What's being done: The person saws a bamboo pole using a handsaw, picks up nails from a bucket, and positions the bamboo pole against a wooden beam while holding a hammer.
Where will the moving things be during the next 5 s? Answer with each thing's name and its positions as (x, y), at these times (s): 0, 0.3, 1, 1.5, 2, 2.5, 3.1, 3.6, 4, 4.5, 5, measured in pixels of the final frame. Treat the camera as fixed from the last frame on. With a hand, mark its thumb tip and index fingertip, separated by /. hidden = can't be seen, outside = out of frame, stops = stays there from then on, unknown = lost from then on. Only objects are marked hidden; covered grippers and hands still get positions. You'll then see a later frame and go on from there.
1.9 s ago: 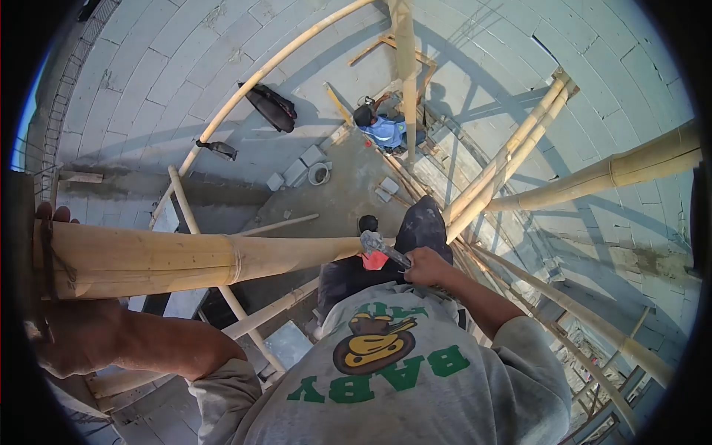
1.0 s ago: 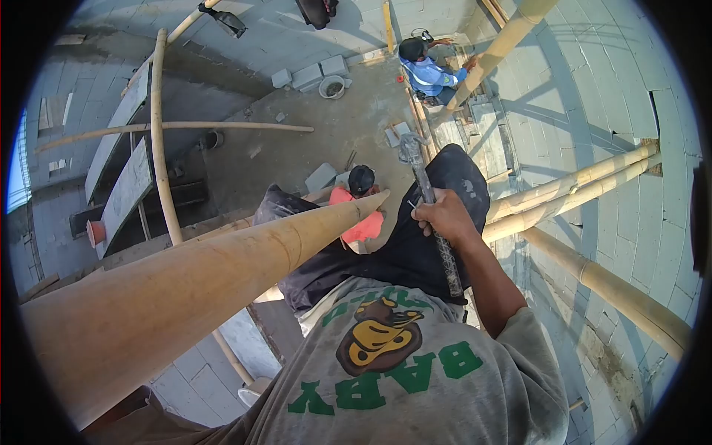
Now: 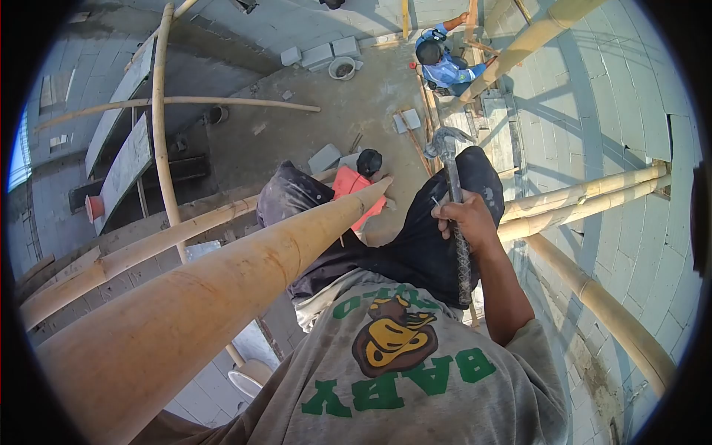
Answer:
metal claw hammer: (457, 215) (456, 213) hidden hidden hidden hidden (522, 230) (477, 235) (507, 338) outside outside
thick bamboo pole with wooden block cap: (239, 275) (236, 266) hidden hidden hidden hidden hidden (107, 315) hidden hidden hidden
small metal nail: (436, 202) (436, 201) hidden hidden hidden hidden hidden (452, 216) (482, 321) hidden hidden
right hand: (441, 209)/(441, 212) (439, 208)/(439, 211) (422, 186)/(423, 194) (414, 188)/(421, 191) (422, 203)/(423, 207) (429, 212)/(431, 218) (516, 213)/(515, 216) (453, 229)/(457, 230) (483, 334)/(482, 328) outside outside

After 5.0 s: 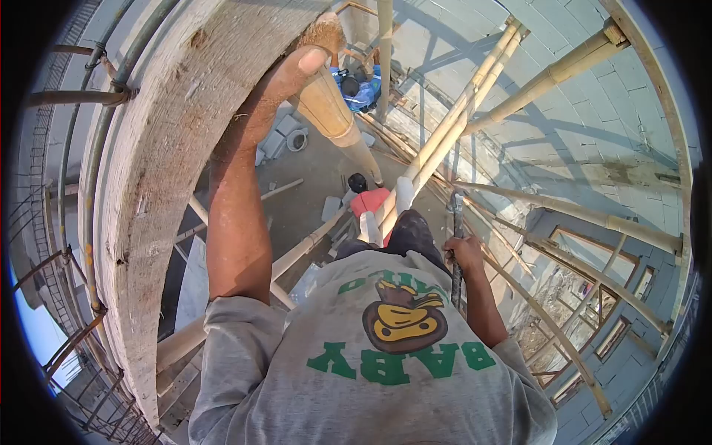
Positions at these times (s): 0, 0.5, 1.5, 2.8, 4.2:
metal claw hammer: (457, 247) (451, 245) (428, 247) (421, 251) (427, 241)
thick bamboo pole with wooden block cap: (339, 126) (323, 144) (348, 145) (355, 135) (356, 118)
left hand: (328, 61)/(300, 30) (339, 69)/(312, 28) (266, 62)/(252, 8) (299, 57)/(272, 16) (287, 47)/(284, 17)
right hand: (448, 243)/(448, 249) (441, 247)/(444, 252) (419, 257)/(423, 262) (415, 254)/(416, 257) (422, 241)/(424, 245)

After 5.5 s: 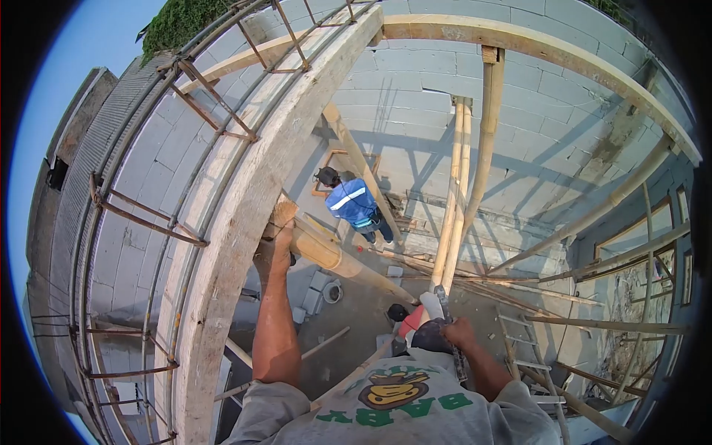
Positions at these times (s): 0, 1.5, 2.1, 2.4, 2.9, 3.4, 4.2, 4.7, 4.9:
metal claw hammer: (451, 323) (463, 322) (461, 326) (460, 318) (448, 318) (416, 310) (450, 328) (469, 343) (463, 337)
left hand: (293, 222)/(272, 207) (287, 223)/(266, 201) (279, 216)/(252, 204) (284, 215)/(263, 202) (295, 244)/(258, 241) (400, 309)/(413, 311) (340, 301)/(336, 290) (312, 258)/(279, 240) (308, 241)/(286, 224)
right hand: (442, 330)/(447, 335) (456, 316)/(459, 319) (457, 331)/(459, 336) (455, 325)/(457, 330) (440, 328)/(443, 333) (405, 324)/(410, 325) (441, 335)/(447, 338) (461, 348)/(467, 355) (458, 349)/(465, 355)

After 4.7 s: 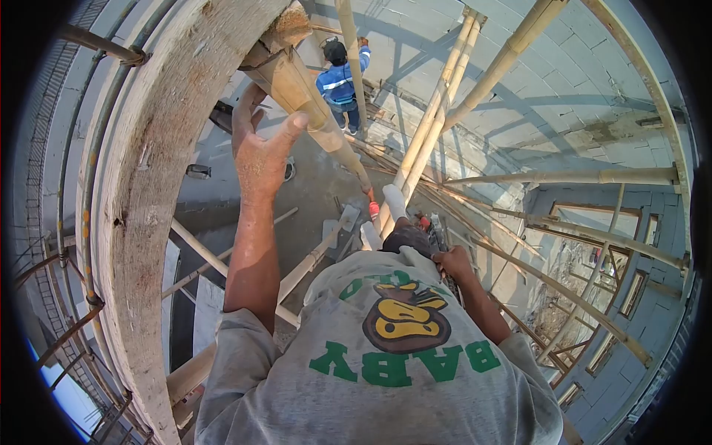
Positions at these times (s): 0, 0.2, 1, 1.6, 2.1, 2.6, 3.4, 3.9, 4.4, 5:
metal claw hammer: (445, 254) (439, 246) (442, 249) (443, 248) (443, 250) (444, 246) (437, 239) (434, 231) stops
thick bamboo pole with wooden block cap: (317, 120) (320, 121) (326, 118) (324, 117) (323, 119) (327, 119) (338, 128) (333, 126) (324, 127) (318, 128)
left hand: (306, 114)/(257, 90) (309, 88)/(272, 69) (267, 49)/(234, 28) (281, 50)/(233, 26) (281, 51)/(239, 23) (282, 51)/(236, 24) (285, 49)/(248, 28) (284, 46)/(251, 30) (292, 48)/(256, 28) (282, 55)/(259, 43)
right hand: (435, 257)/(440, 266) (432, 257)/(438, 265) (436, 257)/(442, 264) (437, 255)/(442, 263) (437, 256)/(445, 262) (439, 253)/(445, 260) (432, 247)/(440, 251) (429, 241)/(434, 249) stops

